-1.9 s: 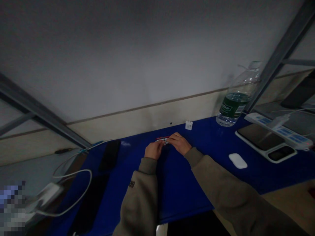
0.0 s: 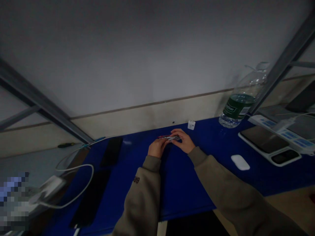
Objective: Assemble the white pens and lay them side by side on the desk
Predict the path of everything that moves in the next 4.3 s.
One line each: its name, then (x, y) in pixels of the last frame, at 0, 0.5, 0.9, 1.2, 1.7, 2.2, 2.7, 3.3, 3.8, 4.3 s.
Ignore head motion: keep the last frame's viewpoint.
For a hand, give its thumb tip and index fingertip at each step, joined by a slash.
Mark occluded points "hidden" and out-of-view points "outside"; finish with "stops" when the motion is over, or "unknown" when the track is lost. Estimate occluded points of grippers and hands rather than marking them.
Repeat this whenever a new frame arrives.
gray pen grip section: hidden hidden hidden hidden (177, 134) (189, 131) stops
right hand: (172, 140)/(172, 137) (173, 138)/(171, 138) (173, 139)/(170, 138) (174, 140)/(169, 135) (178, 134)/(176, 129) (188, 130)/(189, 125) (172, 139)/(169, 135) (174, 136)/(169, 137) (177, 134)/(173, 134) (177, 134)/(173, 134)

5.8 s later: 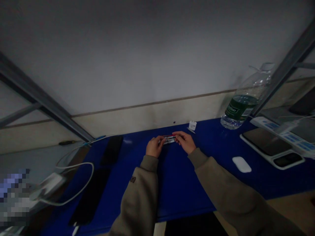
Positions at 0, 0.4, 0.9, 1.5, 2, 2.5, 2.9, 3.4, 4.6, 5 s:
left hand: (165, 140)/(165, 139) (165, 141)/(165, 140) (167, 141)/(165, 139) (168, 142)/(166, 142) (170, 143)/(167, 143) (171, 144)/(167, 144) (171, 145)/(168, 143) (172, 145)/(169, 144) (173, 144)/(170, 143) (172, 142)/(167, 145)
right hand: (176, 135)/(173, 134) (177, 136)/(172, 135) (176, 136)/(173, 135) (176, 136)/(173, 134) (176, 136)/(173, 133) (177, 136)/(172, 133) (176, 137)/(171, 134) (175, 137)/(171, 133) (172, 138)/(166, 137) (175, 137)/(171, 131)

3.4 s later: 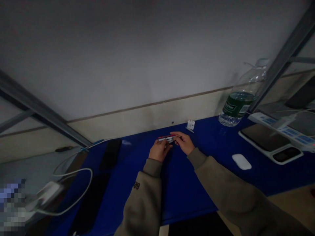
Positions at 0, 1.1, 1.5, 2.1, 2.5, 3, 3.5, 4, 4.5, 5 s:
gray pen grip section: (190, 130) (190, 130) (190, 130) (186, 132) (179, 132) (176, 136) hidden hidden hidden hidden
right hand: (175, 137)/(170, 134) (171, 138)/(165, 137) (174, 138)/(170, 132) (187, 134)/(190, 131) (181, 132)/(182, 130) (180, 131)/(178, 132) (173, 137)/(172, 138) (173, 138)/(172, 141) (173, 140)/(170, 137) (173, 140)/(169, 136)

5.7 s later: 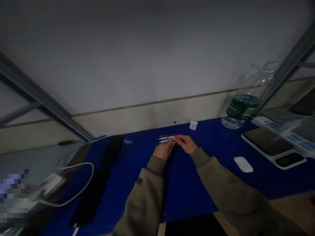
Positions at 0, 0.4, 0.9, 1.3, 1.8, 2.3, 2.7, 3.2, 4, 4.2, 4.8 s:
white pen: (170, 142) (170, 142) (146, 141) (143, 144) stops
left hand: (175, 144)/(175, 141) (173, 144)/(173, 139) (155, 138)/(152, 134) (169, 142)/(168, 135) (170, 141)/(169, 139) (168, 141)/(168, 141) (170, 143)/(170, 139) (170, 143)/(171, 140) (171, 144)/(170, 141) (173, 144)/(170, 143) (171, 141)/(164, 147)
right hand: (175, 139)/(173, 142) (177, 136)/(178, 143) (176, 141)/(176, 140) (174, 146)/(174, 143) (174, 143)/(170, 139) (173, 143)/(169, 140) (173, 142)/(172, 136) (173, 141)/(170, 135) (174, 142)/(171, 139) (174, 138)/(173, 139) (186, 132)/(185, 131)

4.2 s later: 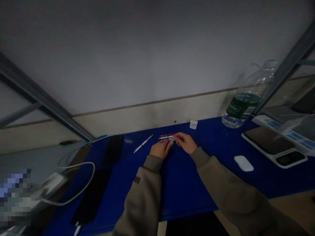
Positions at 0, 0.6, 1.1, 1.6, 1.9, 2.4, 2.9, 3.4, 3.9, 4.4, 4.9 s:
gray pen grip section: hidden (185, 132) (192, 130) stops
right hand: (174, 138)/(173, 138) (186, 131)/(185, 131) (178, 135)/(175, 131) (175, 136)/(171, 137) (178, 133)/(174, 133) stops

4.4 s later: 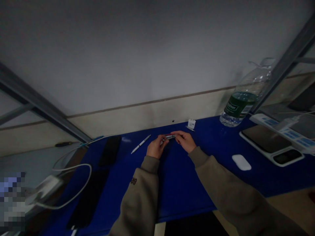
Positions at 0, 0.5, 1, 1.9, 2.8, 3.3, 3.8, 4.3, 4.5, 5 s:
gray pen grip section: (190, 129) (190, 129) (190, 129) (190, 129) (179, 131) (174, 135) hidden hidden hidden hidden
left hand: (168, 141)/(166, 140) (168, 141)/(167, 139) (170, 142)/(169, 140) (170, 142)/(166, 146) (171, 142)/(167, 145) (170, 142)/(166, 145) (172, 144)/(169, 141) (174, 146)/(171, 141) (170, 144)/(170, 142) (170, 144)/(171, 142)
right hand: (176, 135)/(171, 134) (176, 135)/(172, 132) (174, 136)/(170, 132) (188, 131)/(188, 128) (183, 128)/(182, 127) (177, 132)/(175, 131) (172, 138)/(172, 140) stops

